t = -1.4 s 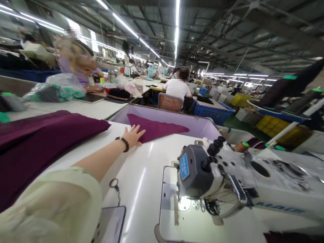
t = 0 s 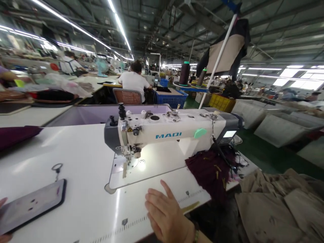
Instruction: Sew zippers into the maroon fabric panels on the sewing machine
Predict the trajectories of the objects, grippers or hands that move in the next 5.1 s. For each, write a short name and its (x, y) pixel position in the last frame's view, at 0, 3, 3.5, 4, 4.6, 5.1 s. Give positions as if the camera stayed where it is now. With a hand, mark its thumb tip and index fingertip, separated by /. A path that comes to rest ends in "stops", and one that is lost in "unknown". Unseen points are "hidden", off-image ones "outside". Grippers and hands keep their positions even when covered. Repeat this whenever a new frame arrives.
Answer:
beige pocket lining piece: hidden hidden hidden (172, 180) (159, 186) (153, 183)

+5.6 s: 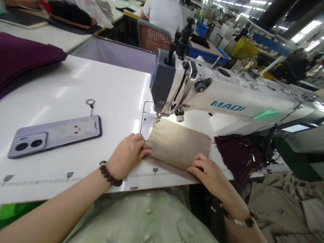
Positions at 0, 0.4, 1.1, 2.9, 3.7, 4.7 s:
beige pocket lining piece: (178, 145) (180, 144) (179, 166) (175, 140) (178, 147) (169, 147)
maroon fabric panel with slit: (25, 59) (25, 59) (25, 59) outside outside hidden
left hand: (150, 150)/(144, 152) (152, 153)/(154, 151) (157, 138)/(157, 131) outside (78, 101)/(83, 104) unknown
right hand: (188, 166)/(191, 175) (186, 162)/(171, 154) (166, 143)/(157, 135) unknown

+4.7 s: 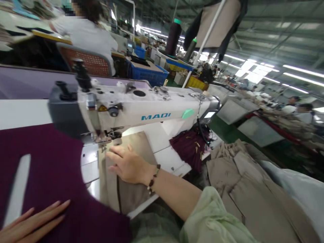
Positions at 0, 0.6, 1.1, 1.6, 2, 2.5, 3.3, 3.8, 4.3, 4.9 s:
beige pocket lining piece: (129, 172) (135, 169) (133, 170) (137, 164) (137, 164) (137, 164) (144, 177) (142, 179) (143, 179) (143, 175)
maroon fabric panel with slit: hidden hidden (49, 177) outside stops
maroon zipper with gold pull: hidden hidden (193, 146) (115, 178) (114, 181) (110, 182) (119, 195) (116, 199) (120, 198) (120, 191)
right hand: (108, 169)/(107, 155) (194, 150)/(189, 145) (196, 146)/(192, 144) (122, 189)/(112, 195) (120, 181)/(110, 187) (103, 181)/(100, 173) (116, 180)/(107, 169) (117, 179)/(108, 169) (119, 179)/(108, 167) (117, 173)/(107, 161)

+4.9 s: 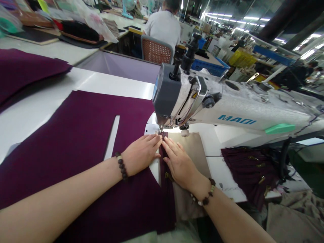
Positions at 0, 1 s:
maroon fabric panel with slit: (89, 155) (90, 164)
left hand: (159, 155)/(163, 141) (135, 215)/(148, 189)

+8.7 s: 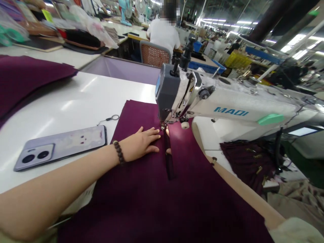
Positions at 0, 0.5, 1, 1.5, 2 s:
maroon fabric panel with slit: (152, 182) (149, 184) (144, 169) (142, 171) (143, 168)
left hand: (159, 152)/(162, 140) outside/(176, 200) (157, 170)/(147, 147) (158, 161)/(139, 160) (156, 154)/(154, 139)

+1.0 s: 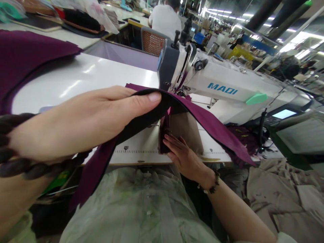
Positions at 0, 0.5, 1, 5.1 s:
maroon fabric panel with slit: (147, 111) (145, 114) (146, 114) (154, 147)
left hand: (158, 94)/(149, 104) (158, 92)/(142, 114) (157, 86)/(154, 101) (155, 163)/(164, 151)

